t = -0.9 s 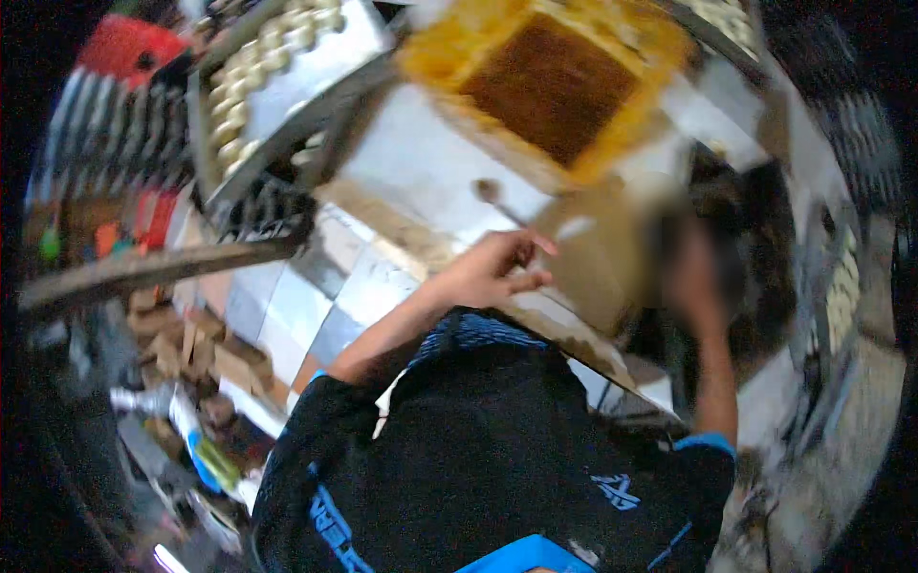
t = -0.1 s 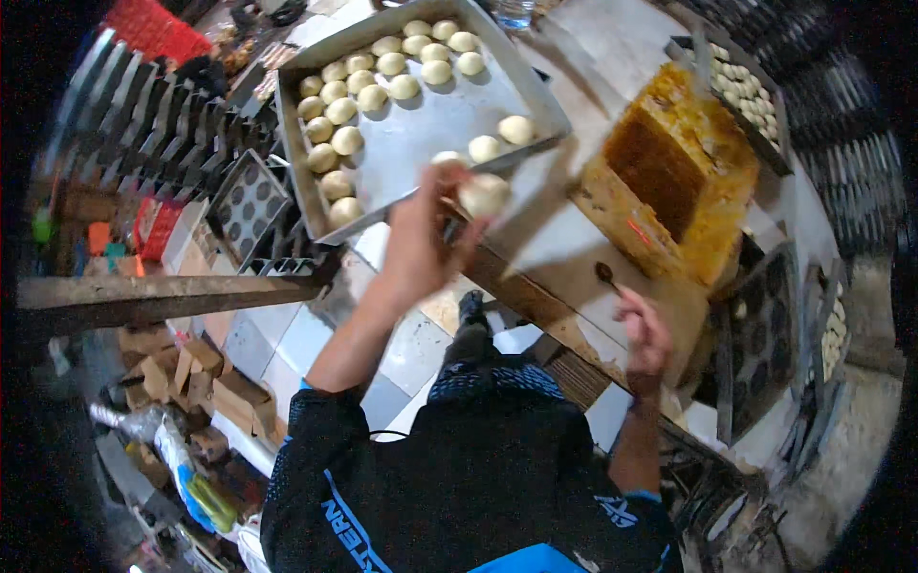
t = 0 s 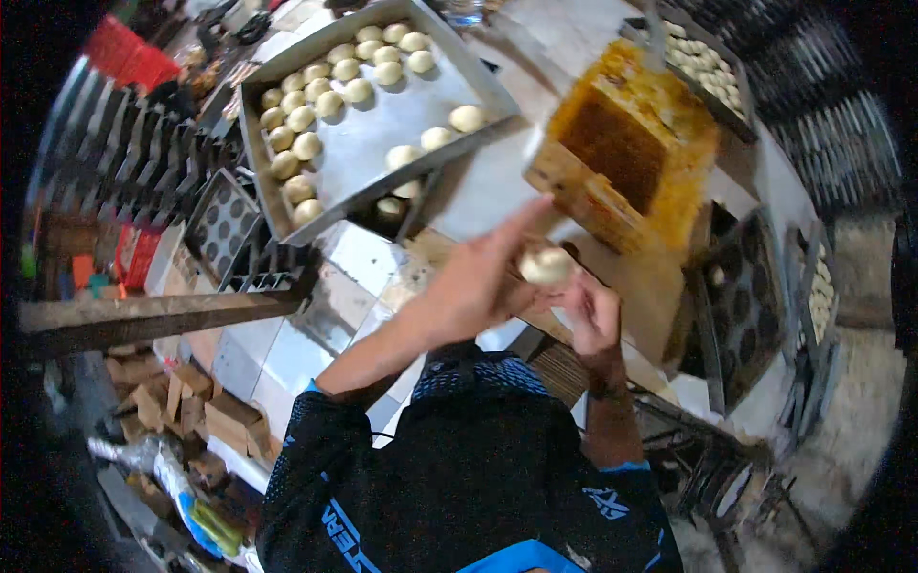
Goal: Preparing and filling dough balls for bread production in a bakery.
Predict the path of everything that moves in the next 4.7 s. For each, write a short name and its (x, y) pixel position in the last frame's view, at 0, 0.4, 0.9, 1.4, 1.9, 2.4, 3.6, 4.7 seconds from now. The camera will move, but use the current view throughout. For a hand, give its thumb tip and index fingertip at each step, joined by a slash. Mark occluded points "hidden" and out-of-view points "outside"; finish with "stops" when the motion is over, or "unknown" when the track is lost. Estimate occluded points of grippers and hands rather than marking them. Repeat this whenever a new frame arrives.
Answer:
metal spoon: (584, 266) (584, 266) (584, 266) (573, 268) (640, 202) (631, 210) hidden (598, 275)
pale dough ball: (545, 265) (682, 416) (648, 381) (526, 254) (508, 215) (530, 198) (584, 281) (494, 404)
left hand: (536, 283)/(533, 194) (675, 420)/(692, 387) (655, 379)/(652, 373) (518, 244)/(531, 247) (506, 208)/(516, 202) (531, 195)/(540, 187) (582, 277)/(589, 258) (496, 410)/(504, 380)
right hand: (578, 283)/(572, 256) (687, 429)/(703, 393) (684, 371)/(687, 358) (588, 280)/(588, 274) (664, 215)/(658, 211) (654, 215)/(651, 224) (612, 295)/(604, 286) (514, 401)/(518, 373)

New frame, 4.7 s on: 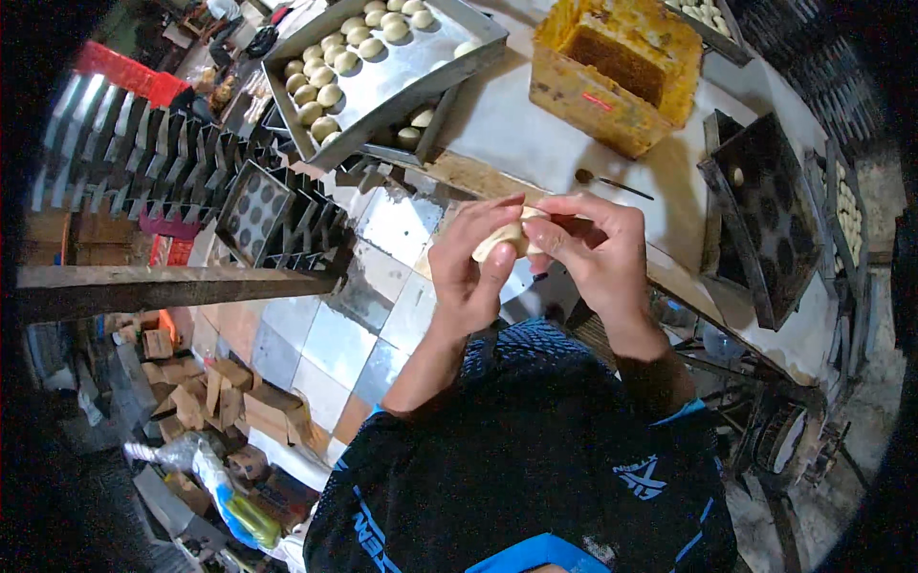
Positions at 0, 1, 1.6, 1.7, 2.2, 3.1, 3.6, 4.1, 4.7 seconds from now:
pale dough ball: (509, 235) (698, 216) (679, 242) (682, 243) (671, 236) (676, 214) (750, 252) (755, 228) (755, 228)
pale dough ball: (418, 82) (418, 82) (418, 82) (418, 82) (418, 82) (443, 60) (665, 241) (721, 220) (541, 262)
left hand: (512, 241)/(515, 203) (732, 257)/(690, 139) (683, 255)/(674, 228) (666, 254)/(668, 221) (607, 182)/(605, 172) (435, 73)/(424, 54) (660, 253)/(671, 232) (711, 245)/(722, 185) (561, 268)/(548, 214)
right hand: (529, 225)/(530, 201) (708, 245)/(731, 223) (697, 249)/(704, 223) (690, 245)/(699, 220) (656, 221)/(663, 213) (669, 201)/(674, 204) (765, 242)/(752, 237) (731, 246)/(724, 235) (552, 241)/(551, 229)

